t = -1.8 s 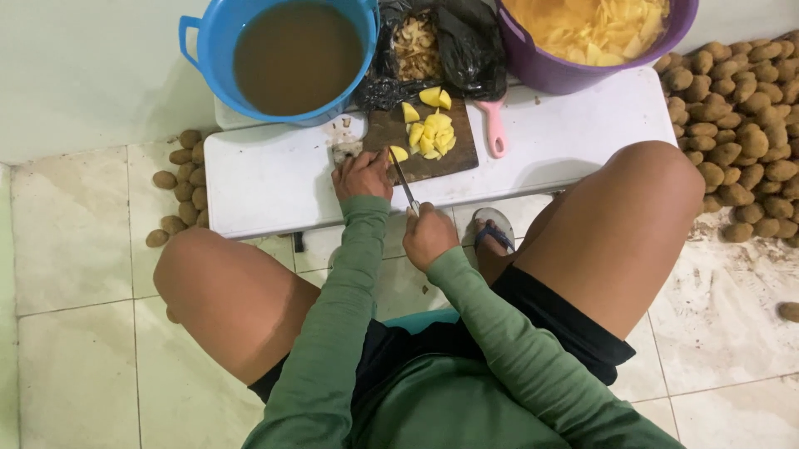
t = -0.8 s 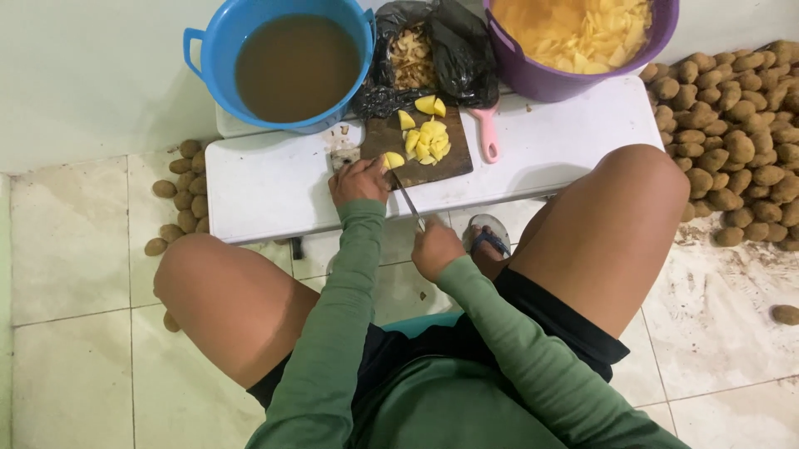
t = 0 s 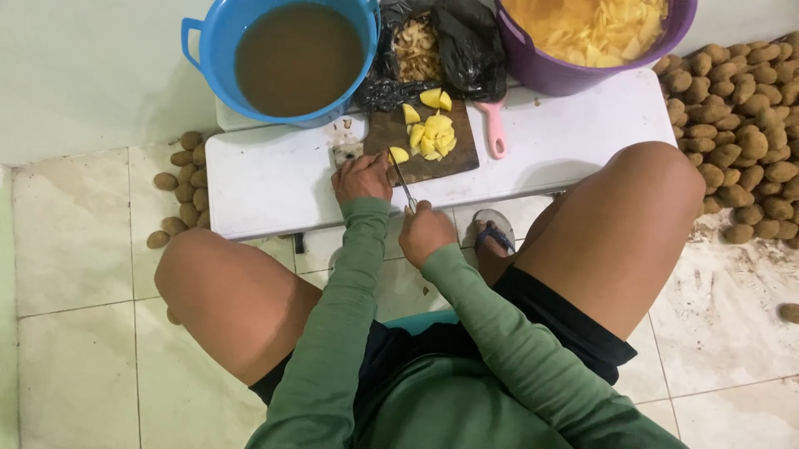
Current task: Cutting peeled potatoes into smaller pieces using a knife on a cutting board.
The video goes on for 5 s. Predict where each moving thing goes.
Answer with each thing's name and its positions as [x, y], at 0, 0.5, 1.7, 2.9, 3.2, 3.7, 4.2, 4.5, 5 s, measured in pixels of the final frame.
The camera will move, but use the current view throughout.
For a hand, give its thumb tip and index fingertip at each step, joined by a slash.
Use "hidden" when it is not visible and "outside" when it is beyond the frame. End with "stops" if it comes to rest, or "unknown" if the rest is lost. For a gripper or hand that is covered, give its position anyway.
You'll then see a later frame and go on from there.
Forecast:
kitchen knife: [406, 190] [404, 189] [409, 193] [410, 202] [405, 196] [403, 192] [405, 196] [416, 208] [404, 191]
right hand: [411, 218]/[420, 221] [407, 210]/[417, 219] [416, 220]/[421, 223] [419, 228]/[425, 230] [413, 226]/[421, 230] [405, 216]/[413, 224] [410, 219]/[418, 227] [428, 232]/[433, 241] [415, 222]/[423, 222]

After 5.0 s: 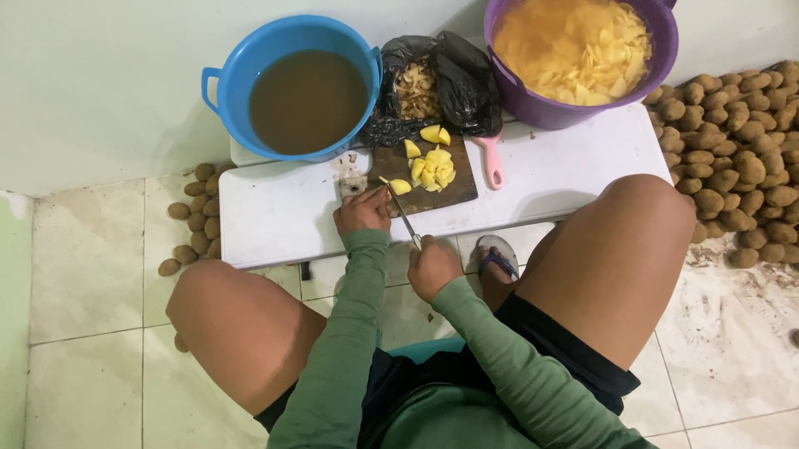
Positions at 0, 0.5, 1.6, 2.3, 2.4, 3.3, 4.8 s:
kitchen knife: [406, 221] [412, 215] [436, 212] [433, 210] [435, 209] [415, 215] [410, 199]
left hand: [384, 198]/[385, 191] [387, 195]/[386, 190] [376, 188]/[377, 181] [379, 184]/[375, 178] [377, 178]/[375, 175] [388, 195]/[387, 185] [391, 186]/[392, 179]
right hand: [416, 251]/[424, 250] [422, 242]/[426, 248] [449, 240]/[451, 247] [443, 236]/[447, 243] [444, 234]/[450, 243] [425, 231]/[430, 216] [419, 222]/[423, 220]

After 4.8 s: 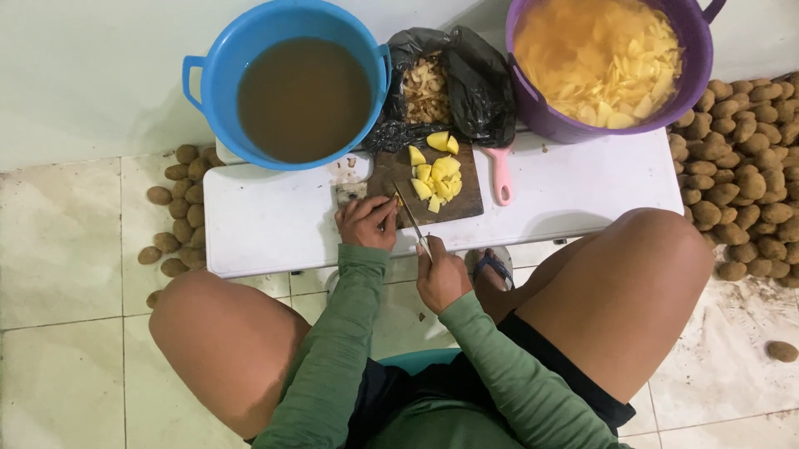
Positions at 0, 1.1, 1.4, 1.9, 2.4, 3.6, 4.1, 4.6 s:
right hand: [423, 248]/[426, 243] [433, 262]/[437, 256] [431, 260]/[432, 259] [418, 256]/[424, 257] [422, 263]/[428, 261] [420, 259]/[428, 262] [422, 267]/[428, 266] [411, 256]/[421, 258]

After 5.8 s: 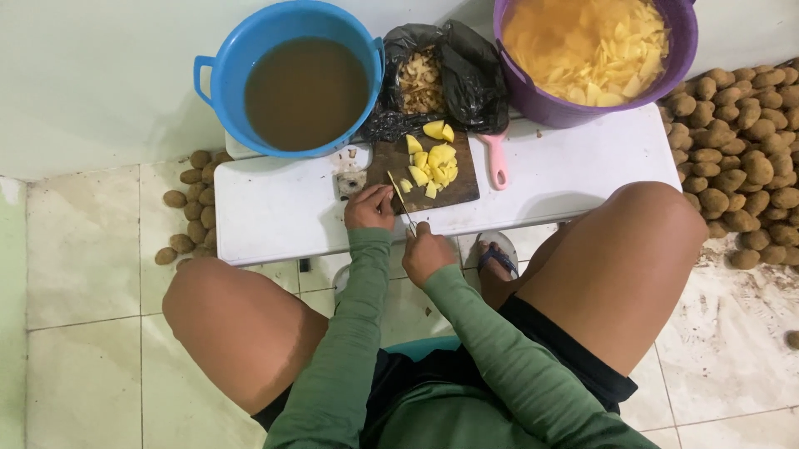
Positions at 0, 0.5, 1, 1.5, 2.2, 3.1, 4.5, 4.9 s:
kitchen knife: [406, 211] [417, 223] [410, 220] [409, 220] [401, 225] [465, 206] [420, 209] [423, 209]
peeled potato wedge: [413, 143] [413, 143] [413, 143] [413, 143] [413, 143] [411, 143] [382, 184] [391, 189]
left hand: [391, 191]/[389, 185] [389, 191]/[387, 187] [388, 194]/[386, 188] [388, 192]/[388, 188] [371, 207]/[369, 194] [410, 149]/[392, 128] [381, 189]/[380, 176] [389, 196]/[391, 190]
right hand: [410, 237]/[419, 242] [428, 251]/[433, 249] [420, 249]/[425, 247] [419, 248]/[426, 248] [409, 242]/[416, 235] [471, 238]/[482, 223] [430, 235]/[436, 228] [436, 233]/[438, 230]

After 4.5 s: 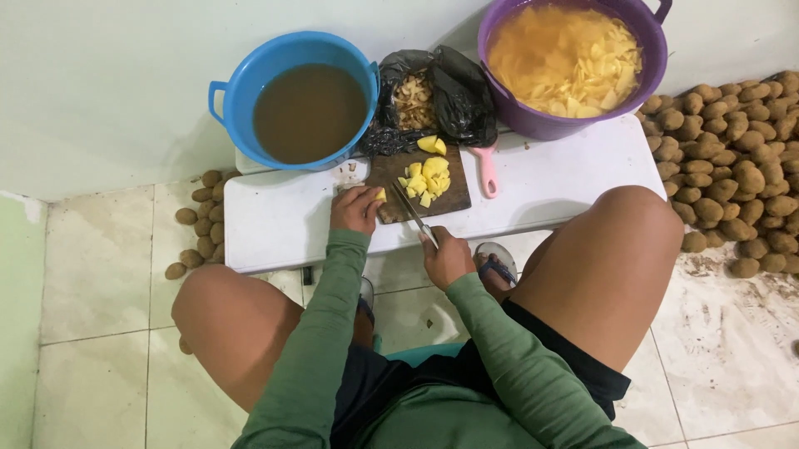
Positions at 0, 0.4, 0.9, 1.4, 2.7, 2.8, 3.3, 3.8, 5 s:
left hand: [380, 199]/[378, 187] [387, 205]/[389, 199] [392, 198]/[387, 183] stops
right hand: [425, 240]/[431, 234] [431, 238]/[434, 236] [418, 241]/[421, 235] [409, 241]/[415, 236] [419, 243]/[422, 241] [414, 245]/[420, 242] [404, 241]/[411, 237] [419, 257]/[426, 256] [412, 248]/[418, 246]

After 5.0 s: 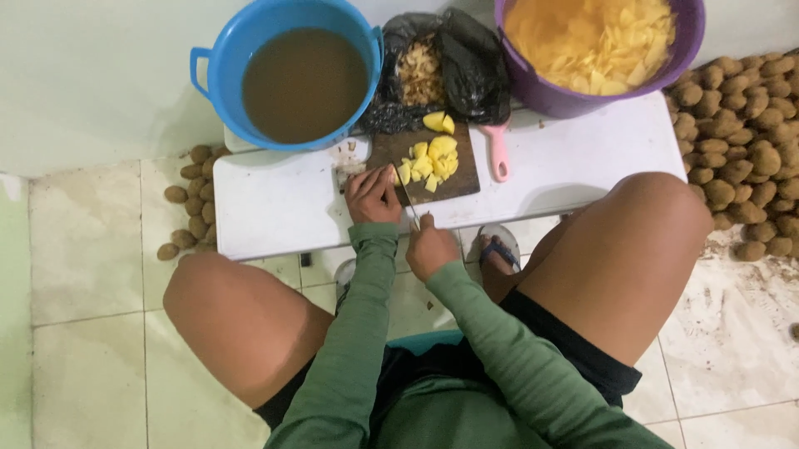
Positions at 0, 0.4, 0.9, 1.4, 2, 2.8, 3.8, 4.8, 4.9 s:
kitchen knife: [409, 202] [415, 207] [405, 202] [405, 202] [421, 219] [405, 205] [407, 209] [410, 207] [415, 212]
right hand: [417, 236]/[423, 232] [421, 239]/[428, 236] [411, 233]/[417, 234] [409, 229]/[418, 226] [435, 255]/[440, 253] [410, 231]/[419, 234] [413, 240]/[422, 238] [416, 236]/[425, 238] [424, 244]/[431, 243]

